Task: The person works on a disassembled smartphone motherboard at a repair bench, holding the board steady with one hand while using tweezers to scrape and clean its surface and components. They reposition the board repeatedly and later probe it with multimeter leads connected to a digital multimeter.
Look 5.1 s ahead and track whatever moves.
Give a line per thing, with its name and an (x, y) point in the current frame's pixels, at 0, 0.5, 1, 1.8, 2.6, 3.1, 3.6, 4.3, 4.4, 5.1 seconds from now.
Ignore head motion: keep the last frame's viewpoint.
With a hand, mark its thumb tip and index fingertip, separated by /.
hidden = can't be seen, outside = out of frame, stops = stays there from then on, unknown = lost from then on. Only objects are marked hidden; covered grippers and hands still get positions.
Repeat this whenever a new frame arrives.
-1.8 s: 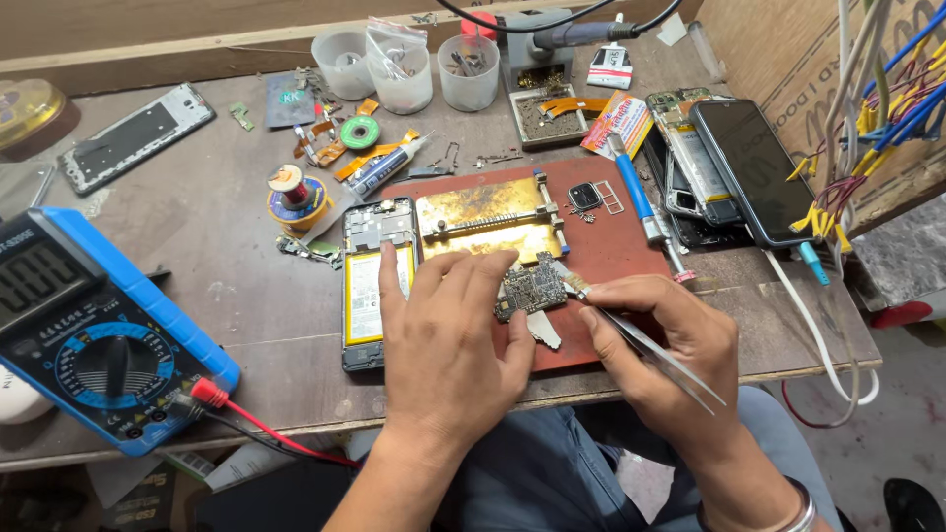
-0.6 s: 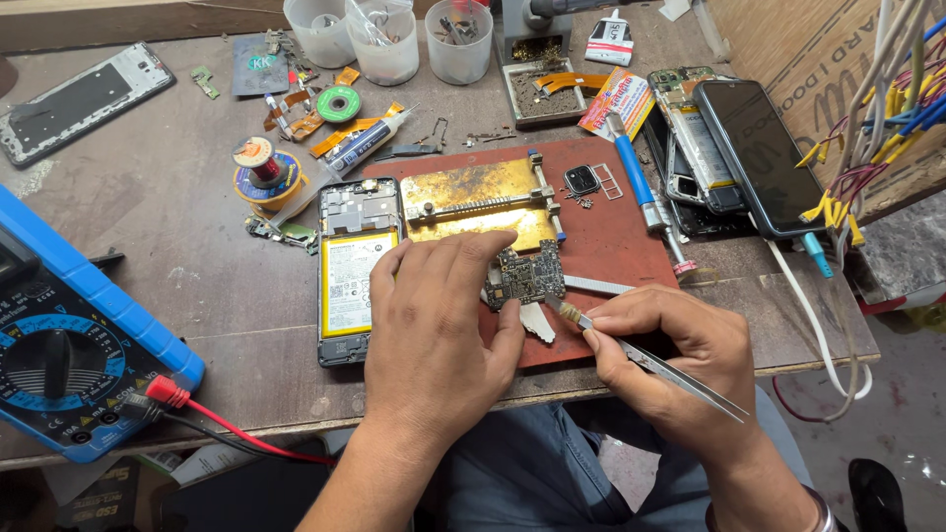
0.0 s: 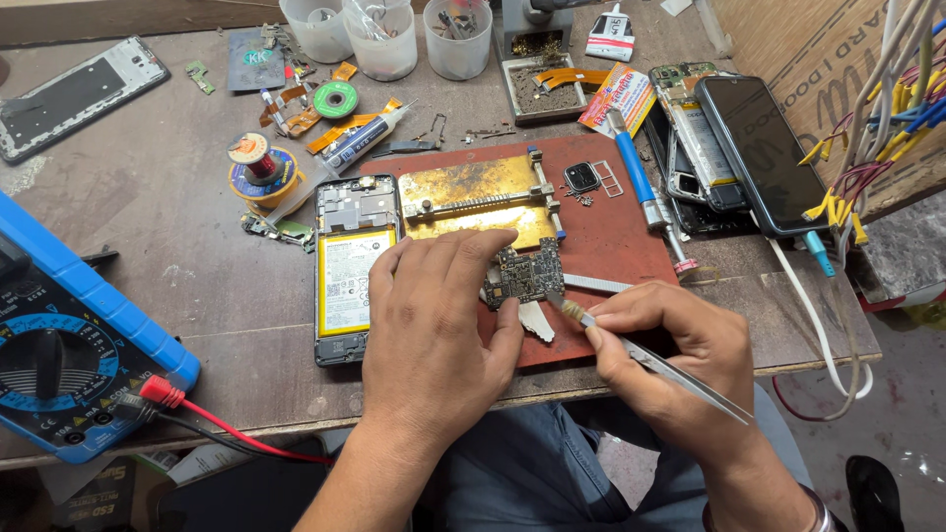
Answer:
right hand: (602, 336)/(606, 324) (605, 326)/(611, 315) (604, 326)/(611, 313) (597, 321)/(605, 308) (600, 318)/(607, 306) (596, 319)/(607, 307) (603, 319)/(611, 312) (598, 314)/(608, 304) stops

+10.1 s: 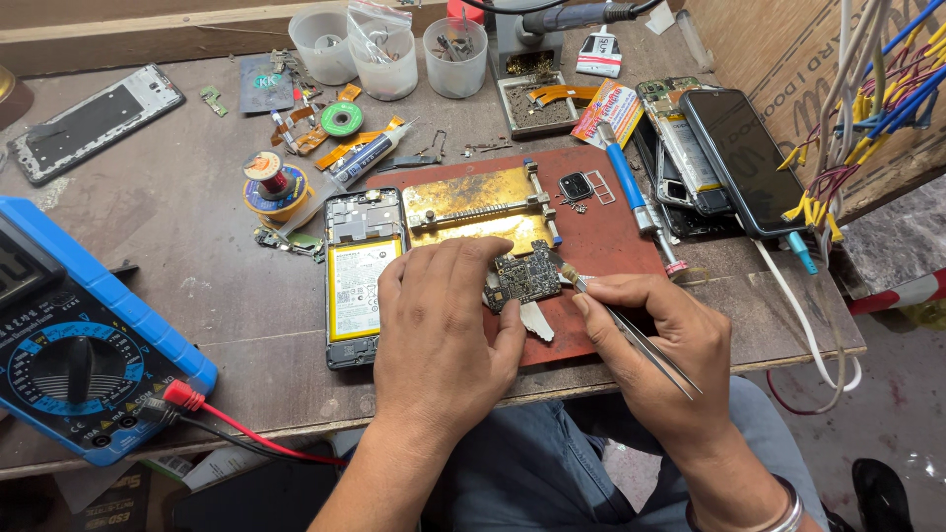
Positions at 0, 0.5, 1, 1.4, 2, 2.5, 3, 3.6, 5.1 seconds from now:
metal tweezers with taped blade end: (630, 330) (627, 328) (626, 326) (626, 323) (652, 320) (653, 322) (662, 322) (652, 324) (647, 329)
left hand: (514, 308)/(498, 247) (514, 309)/(498, 249) (515, 305)/(502, 265) (515, 306)/(504, 272) (512, 308)/(502, 276) (531, 312)/(496, 253) (536, 318)/(510, 247) stops
right hand: (582, 302)/(595, 287) (579, 304)/(591, 286) (578, 301)/(591, 284) (579, 298)/(589, 279) (609, 301)/(632, 275) (614, 299)/(630, 280) (610, 302)/(620, 292) (598, 306)/(605, 292) (589, 309)/(601, 297)

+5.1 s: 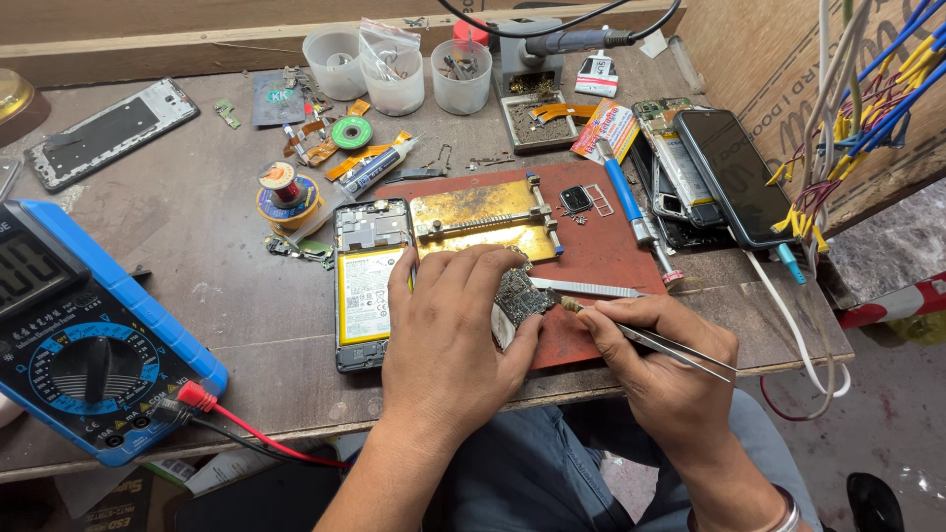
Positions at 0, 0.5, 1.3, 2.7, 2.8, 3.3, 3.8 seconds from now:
metal tweezers with taped blade end: (645, 335) (644, 337) (639, 335) (633, 347) (623, 355) (619, 364) (617, 363)
right hand: (589, 316)/(600, 305) (589, 317)/(600, 305) (586, 315)/(597, 304) (578, 334)/(596, 316) (574, 339)/(594, 319) (570, 344)/(579, 329) (568, 341)/(579, 329)

